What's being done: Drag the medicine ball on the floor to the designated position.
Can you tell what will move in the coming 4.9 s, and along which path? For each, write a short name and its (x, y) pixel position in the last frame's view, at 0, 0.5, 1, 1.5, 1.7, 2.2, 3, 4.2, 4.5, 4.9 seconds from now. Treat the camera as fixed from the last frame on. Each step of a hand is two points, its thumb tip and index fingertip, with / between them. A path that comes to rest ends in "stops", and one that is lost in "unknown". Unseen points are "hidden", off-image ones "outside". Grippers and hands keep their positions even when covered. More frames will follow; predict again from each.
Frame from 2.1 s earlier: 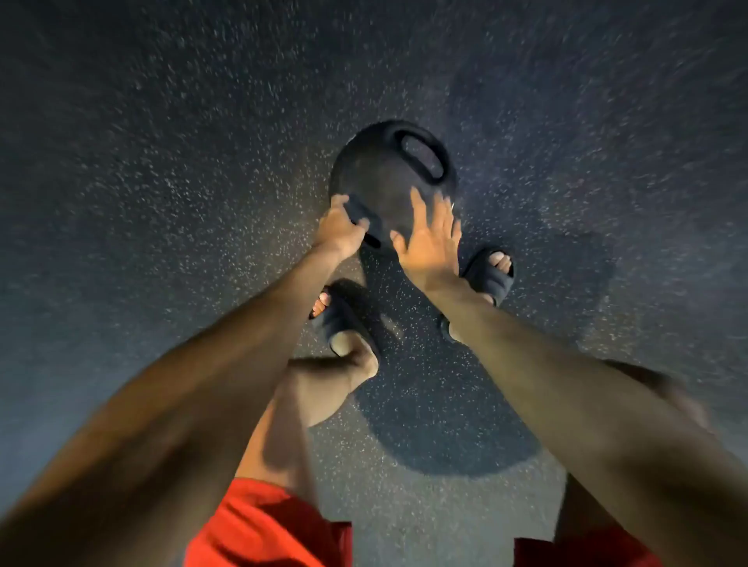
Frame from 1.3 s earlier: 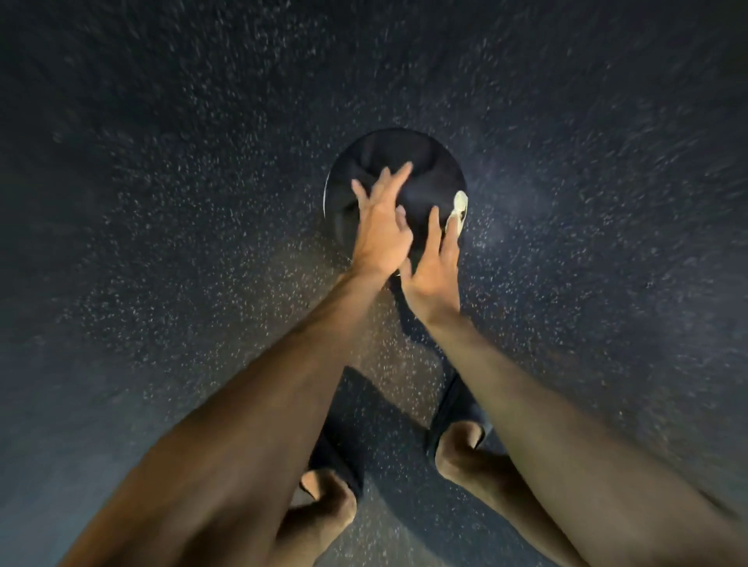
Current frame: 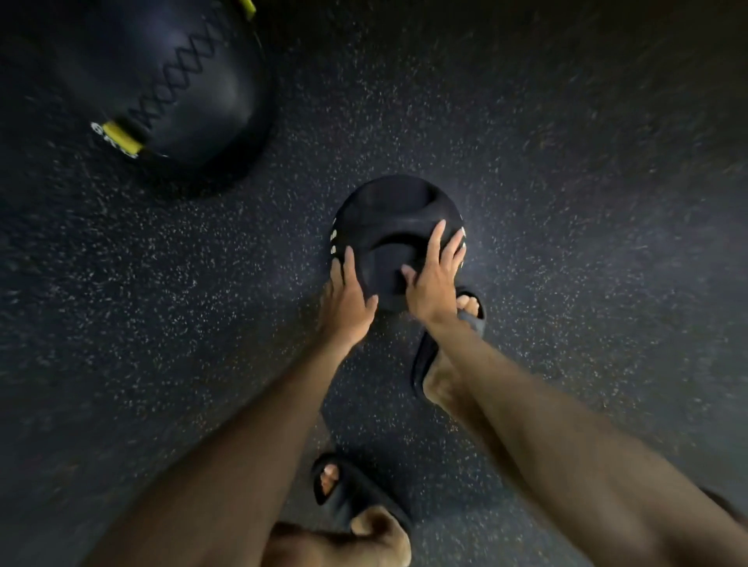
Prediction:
7kg medicine ball with white handprint: (397, 242) (388, 185) (378, 125) (362, 88) (364, 71) (334, 10) outside outside outside outside
left hand: (377, 296)/(346, 249) (403, 175)/(354, 129) (377, 59)/(335, 47) outside outside outside outside outside outside outside
right hand: (406, 262)/(441, 220) (446, 199)/(454, 142) (407, 38)/(430, 16) outside outside outside outside outside outside outside

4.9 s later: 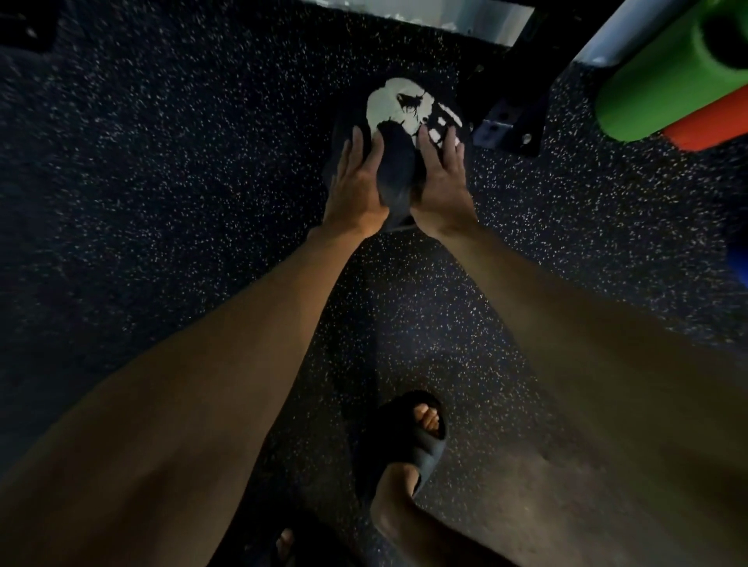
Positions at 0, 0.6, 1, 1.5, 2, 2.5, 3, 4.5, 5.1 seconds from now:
7kg medicine ball with white handprint: (397, 152) (389, 181) stops
large 6kg ball with yellow tabs: outside outside outside outside outside outside outside (128, 487) (138, 406)
left hand: (375, 195)/(372, 130) (233, 454)/(238, 424) outside outside outside outside outside (6, 526)/outside (28, 484)/outside
right hand: (414, 187)/(428, 128) (282, 461)/(293, 434) outside outside outside outside outside outside (76, 394)/(144, 357)

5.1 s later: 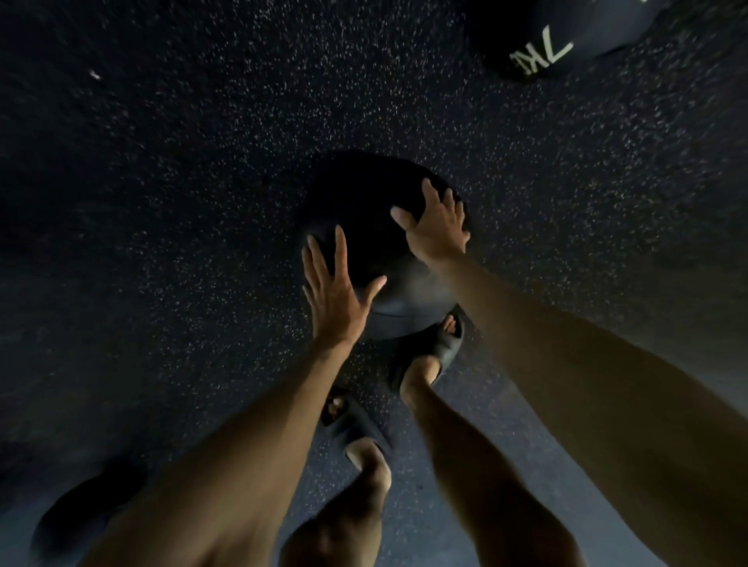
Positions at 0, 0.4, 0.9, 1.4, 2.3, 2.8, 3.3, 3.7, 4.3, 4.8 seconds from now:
large 6kg ball with yellow tabs: (383, 246) (396, 186) (408, 108) (418, 44) (412, 33) stops
left hand: (389, 268)/(339, 225) (409, 110)/(370, 90) (415, 59)/(375, 12) outside (333, 88)/(320, 101) outside outside outside outside outside
right hand: (401, 201)/(433, 173) (403, 201)/(445, 154) outside outside (371, 65)/(385, 76) outside outside outside outside outside

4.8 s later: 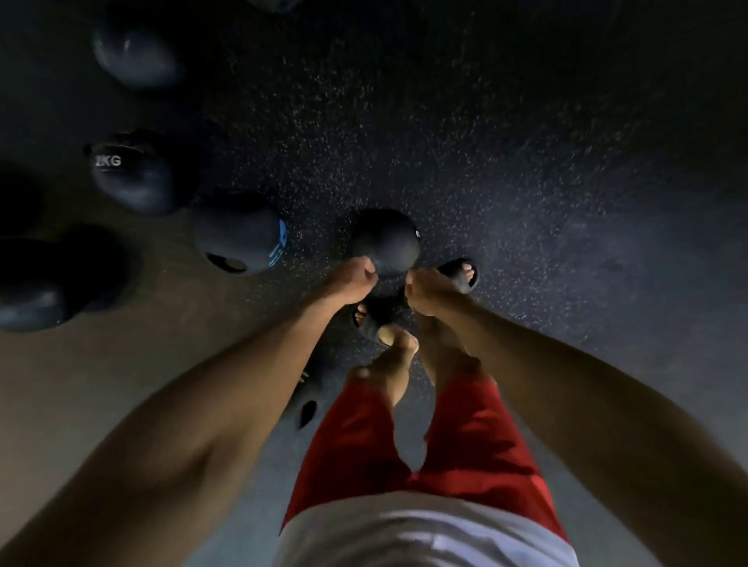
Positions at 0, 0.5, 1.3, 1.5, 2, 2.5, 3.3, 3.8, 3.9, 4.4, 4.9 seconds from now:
small black 3kg ball: (386, 241) (386, 241) (405, 206) (416, 186) (444, 151) (450, 117) (486, 24) outside outside outside outside
left hand: (374, 272)/(372, 271) (368, 260)/(363, 259) (398, 214)/(386, 216) (412, 189)/(404, 182) (431, 136)/(434, 128) (440, 103)/(432, 113) (491, 1)/(465, 10) outside outside outside outside
right hand: (408, 283)/(411, 283) (388, 274)/(405, 248) (427, 192)/(444, 185) (429, 206)/(443, 188) (443, 160)/(475, 141) (480, 83)/(494, 90) outside outside outside outside outside

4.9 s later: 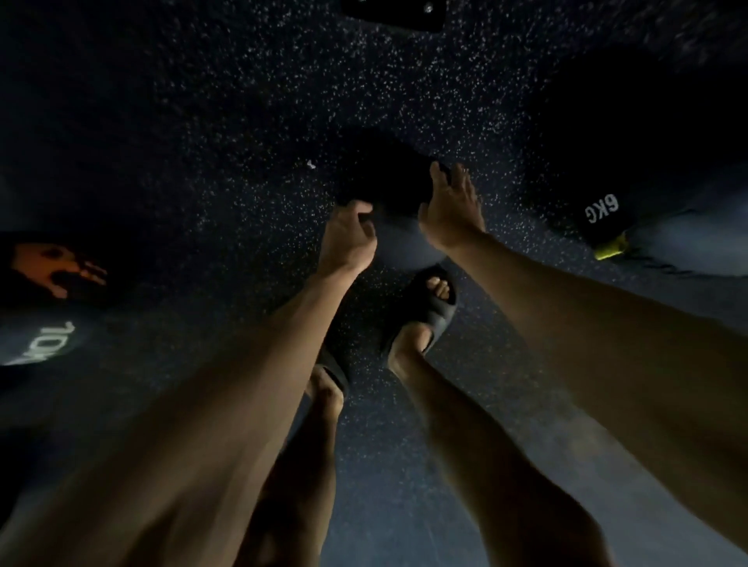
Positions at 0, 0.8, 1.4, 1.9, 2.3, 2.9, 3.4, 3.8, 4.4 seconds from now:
small black 3kg ball: (403, 213) (420, 219) stops
left hand: (365, 222)/(366, 207) outside outside outside outside outside outside outside outside
right hand: (428, 207)/(440, 165) outside outside outside outside outside outside outside outside

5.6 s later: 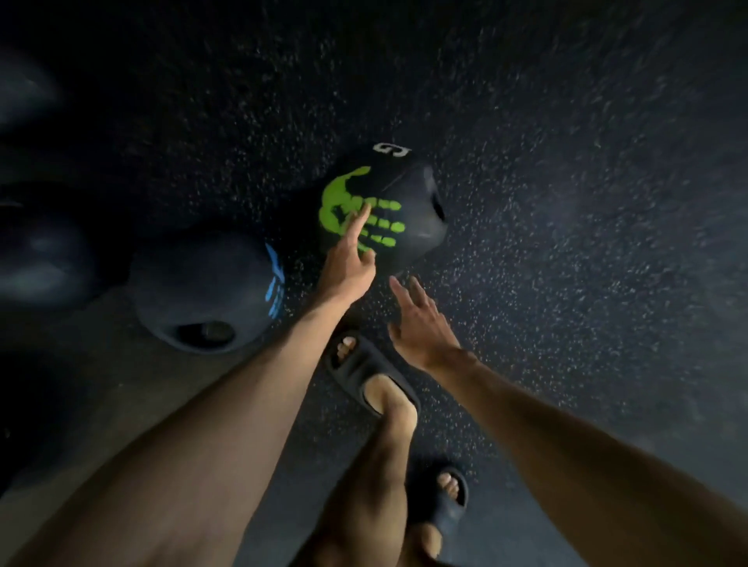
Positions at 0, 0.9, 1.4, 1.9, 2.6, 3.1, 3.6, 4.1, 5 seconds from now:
5kg medicine ball with green handprint: (383, 208) (415, 11) outside outside outside outside stops
left hand: (369, 254)/(367, 206) outside outside outside outside outside outside outside outside
right hand: (392, 324)/(396, 275) outside outside outside outside outside outside outside outside

